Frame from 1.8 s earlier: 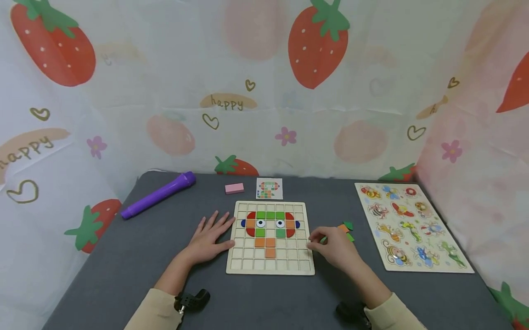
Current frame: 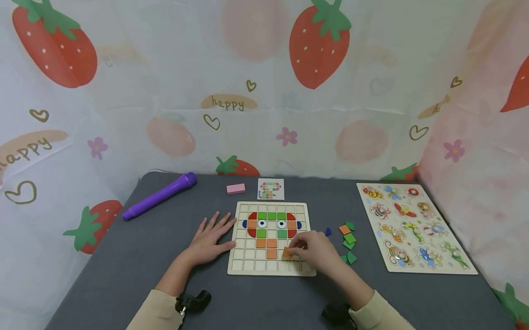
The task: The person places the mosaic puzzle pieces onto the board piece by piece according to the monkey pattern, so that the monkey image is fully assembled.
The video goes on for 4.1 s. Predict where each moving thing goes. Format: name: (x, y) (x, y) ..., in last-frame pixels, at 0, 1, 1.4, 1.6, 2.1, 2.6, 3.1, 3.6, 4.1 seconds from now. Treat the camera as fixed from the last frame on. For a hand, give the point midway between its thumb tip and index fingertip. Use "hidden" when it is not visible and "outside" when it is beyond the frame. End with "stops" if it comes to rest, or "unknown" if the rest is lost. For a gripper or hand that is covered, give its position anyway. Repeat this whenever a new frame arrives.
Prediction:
orange square tile: (288, 253) (271, 265) stops
green square tile: (322, 240) (322, 240) (322, 240) (322, 240) (322, 240) (321, 240) (306, 237) (271, 246) (261, 254)
right hand: (284, 245) (269, 256) (277, 250) (284, 243) (309, 230) (315, 235) (299, 232) (269, 238) (259, 246)

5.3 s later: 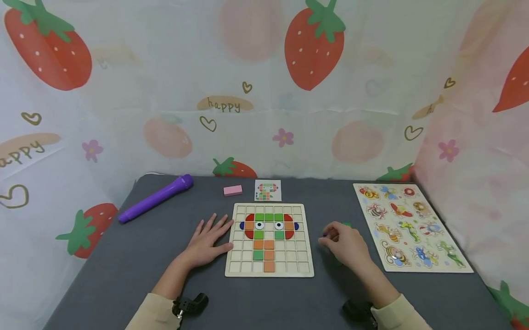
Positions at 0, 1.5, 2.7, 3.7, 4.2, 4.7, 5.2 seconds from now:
green square tile: hidden (318, 237) (258, 267) stops
green quarter-circle tile: (339, 261) (339, 261) (339, 261) (338, 260) (337, 260) (313, 255) (289, 250)
right hand: (315, 232) (310, 235) (255, 258) (312, 248) (328, 253) (308, 242) (283, 242)

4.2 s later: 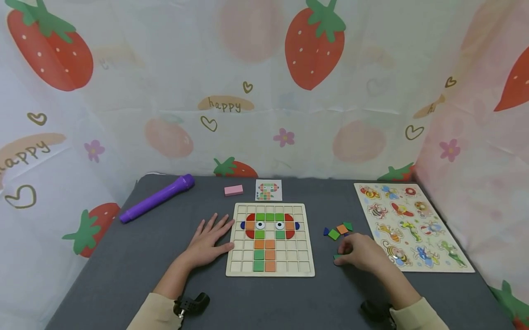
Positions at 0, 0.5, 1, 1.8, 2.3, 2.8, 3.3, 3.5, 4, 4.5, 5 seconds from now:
green quarter-circle tile: (338, 259) (313, 255) (289, 250) (281, 255) stops
light green square tile: (334, 235) (334, 235) (334, 235) (334, 235) (334, 235) (334, 233) (333, 232) (333, 235) (329, 231) (272, 239) (248, 255)
right hand: (328, 252) (309, 241) (284, 241) (275, 247) (281, 246) (300, 236) (322, 229) (325, 230) (320, 230) (270, 233) (247, 245)

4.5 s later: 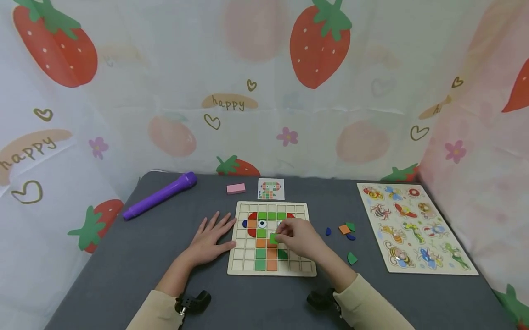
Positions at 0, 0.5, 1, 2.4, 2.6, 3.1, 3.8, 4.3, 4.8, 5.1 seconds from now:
light green square tile: (274, 238) (250, 253) stops
green quarter-circle tile: (351, 226) (351, 226) (351, 226) (348, 225) (347, 224) (342, 221) (278, 231) (252, 241) stops
right hand: (272, 232) (249, 243) (263, 233) (339, 221) (338, 220) (330, 217) (276, 223) (250, 232) (249, 236) (260, 232)

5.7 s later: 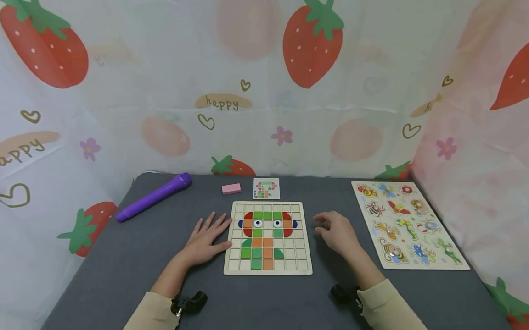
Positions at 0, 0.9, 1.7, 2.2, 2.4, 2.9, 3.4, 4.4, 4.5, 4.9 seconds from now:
orange square tile: (334, 229) (332, 230) (262, 249) (245, 261) (244, 265) stops
green quarter-circle tile: (347, 256) (347, 256) (347, 256) (347, 256) (347, 256) (347, 256) (343, 254) (336, 249) (329, 245) (295, 238)
right hand: (308, 220) (325, 227) (260, 242) (243, 253) (243, 256) (263, 244) (304, 239) (326, 246) (320, 243) (289, 237)

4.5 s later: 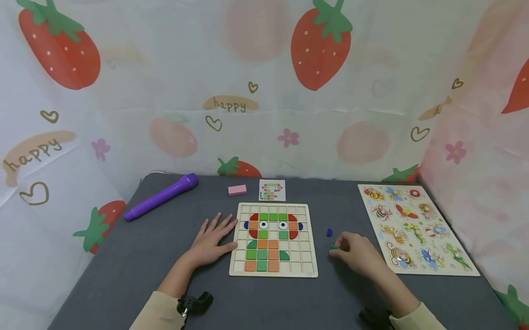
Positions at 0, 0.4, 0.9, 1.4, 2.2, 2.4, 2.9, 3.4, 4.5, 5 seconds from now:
green quarter-circle tile: (335, 247) (300, 240) (262, 248) (240, 266) stops
blue semicircle tile: (330, 233) (330, 233) (330, 233) (330, 233) (330, 233) (326, 233) (315, 233) (304, 234) (242, 254) (238, 253)
right hand: (325, 245) (294, 238) (258, 245) (237, 256) (270, 233) (295, 224) (317, 225) (299, 228) (240, 244) (237, 242)

